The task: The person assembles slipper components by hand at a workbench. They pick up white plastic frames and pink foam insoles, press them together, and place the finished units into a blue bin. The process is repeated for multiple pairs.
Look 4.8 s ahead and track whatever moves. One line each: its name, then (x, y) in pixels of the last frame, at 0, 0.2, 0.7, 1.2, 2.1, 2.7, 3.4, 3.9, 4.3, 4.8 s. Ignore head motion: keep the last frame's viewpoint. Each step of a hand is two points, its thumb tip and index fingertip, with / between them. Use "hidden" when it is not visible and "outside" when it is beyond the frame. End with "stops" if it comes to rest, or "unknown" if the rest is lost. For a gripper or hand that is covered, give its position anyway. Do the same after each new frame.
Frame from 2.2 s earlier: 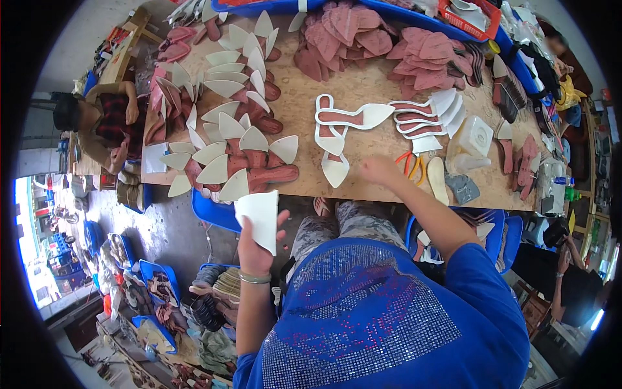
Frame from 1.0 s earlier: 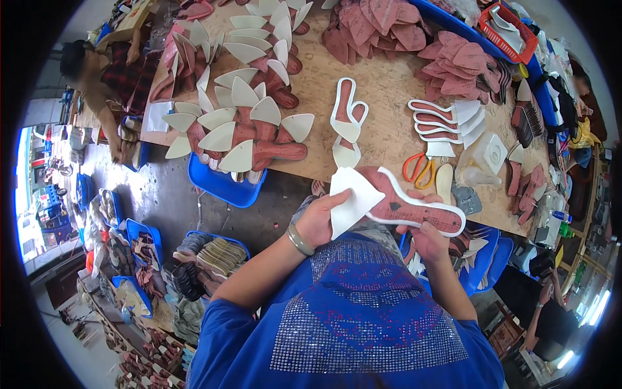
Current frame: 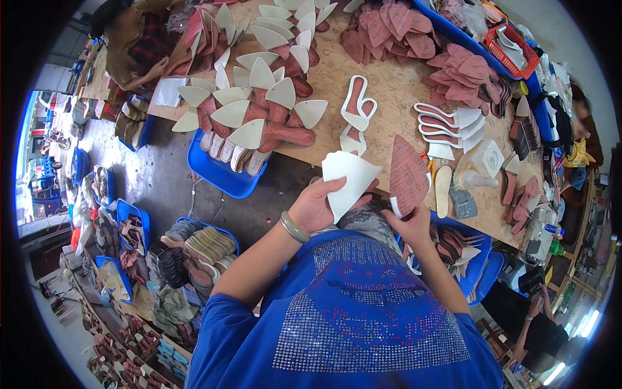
pink insole with white trim and cream toe: (408, 180) (377, 193) (373, 194) (374, 196) (375, 190) (358, 189) (371, 176) (404, 159) (401, 167) (392, 154)
white triangular fabric piece: (347, 181) (349, 171) (347, 186) (349, 190) (353, 182) (368, 162) (377, 153) (412, 135) (415, 140) (408, 133)
left hand: (342, 169)/(362, 159) (336, 155)/(367, 152) (347, 152)/(376, 137) (346, 154)/(380, 142) (349, 148)/(382, 137) (349, 171)/(356, 163) (354, 175)/(361, 176) (364, 180)/(367, 179) (380, 170)/(379, 170) (363, 145)/(364, 145)
right hand: (385, 212)/(395, 194) (367, 223)/(373, 203) (364, 223)/(370, 205) (363, 225)/(369, 207) (366, 222)/(373, 202) (366, 216)/(376, 198) (381, 204)/(384, 186) (397, 168)/(392, 164) (392, 175)/(389, 171) (398, 159)/(401, 155)

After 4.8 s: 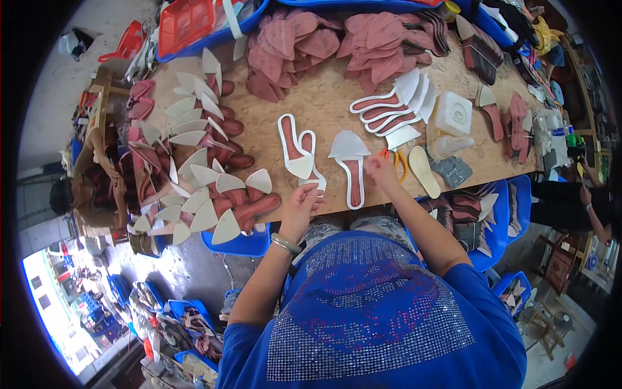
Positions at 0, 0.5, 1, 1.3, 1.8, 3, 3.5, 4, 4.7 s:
stack of pink insoles with white toe covers: (397, 104) (396, 104) (405, 102) (420, 103) (388, 151) (353, 173) (349, 172) (328, 180) (328, 180)
bunch of white triangular fabric pieces: (401, 136) (401, 136) (401, 136) (401, 136) (401, 136) (401, 136) (398, 131) (396, 129) (339, 225)
left hand: (315, 191)/(318, 187) (372, 124)/(368, 106) (389, 124)/(378, 102) (406, 126)/(399, 104) (394, 172)/(391, 160) (363, 188)/(337, 172) (357, 198)/(339, 178) (327, 220)/(329, 213) (332, 205)/(344, 200)
right hand: (364, 167)/(367, 160) (400, 121)/(399, 123) (393, 119)/(394, 121) (409, 124)/(411, 121) (392, 184)/(397, 165) (354, 204)/(356, 182) (391, 156)/(394, 143) (399, 130)/(401, 122) (346, 221)/(344, 210)

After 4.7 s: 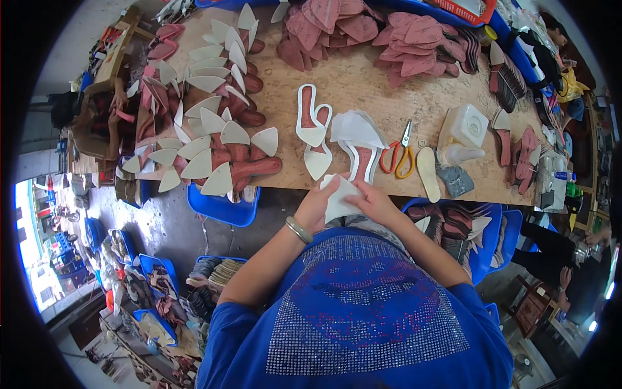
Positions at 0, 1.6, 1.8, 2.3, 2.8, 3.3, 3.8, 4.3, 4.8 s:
bunch of white triangular fabric pieces: (341, 197) (259, 202) (267, 178) (282, 171) (283, 189) (283, 192) (275, 178) (263, 188) (273, 209)
pink insole with white trim and cream toe: (308, 116) (310, 73) (311, 118) (318, 177) (313, 182) (310, 187) (304, 191) (319, 111) (312, 128)
left hand: (337, 177)/(349, 177) (242, 195)/(266, 178) (242, 170)/(271, 154) (266, 150)/(298, 138) (275, 155)/(306, 143) (277, 157)/(306, 150) (266, 152)/(294, 146) (248, 185)/(262, 178) (260, 209)/(272, 203)
right hand: (347, 199)/(346, 188) (317, 104)/(311, 95) (316, 154)/(308, 147) (342, 224)/(325, 203) (338, 225)/(324, 207) (336, 228)/(322, 207) (333, 234)/(314, 209) (344, 107)/(330, 100) (332, 119)/(321, 118)

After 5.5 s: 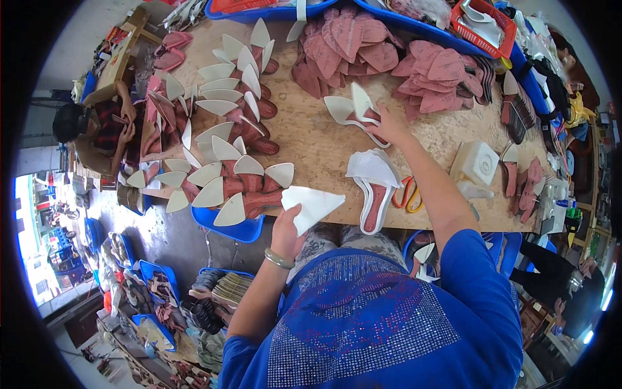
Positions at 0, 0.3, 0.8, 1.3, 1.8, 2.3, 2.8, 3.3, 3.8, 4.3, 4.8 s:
stack of pink insoles with white toe covers: (374, 186) (374, 186) (374, 186) (374, 186) (374, 186) (355, 189) (361, 246) (366, 276) (260, 317) (229, 336) (269, 345)
bunch of white triangular fabric pieces: (311, 205) (315, 175) (328, 151) (336, 133) (382, 114) stops
left hand: (298, 206)/(302, 196) (306, 175)/(310, 165) (321, 153)/(320, 145) (331, 138)/(329, 128) (344, 174)/(341, 174) (370, 203)/(369, 200) (369, 266)/(366, 246) (382, 278)/(380, 258) (286, 316)/(287, 294) (262, 326)/(262, 308) (288, 339)/(290, 321)
right hand: (371, 126)/(379, 104) (393, 131)/(399, 117) (418, 208)/(417, 203) (406, 219)/(406, 215) (387, 215)/(392, 208) (360, 224)/(371, 203) (362, 287)/(374, 237) (372, 289)/(400, 251) (288, 322)/(300, 293) (256, 342)/(258, 327) (281, 349)/(304, 329)

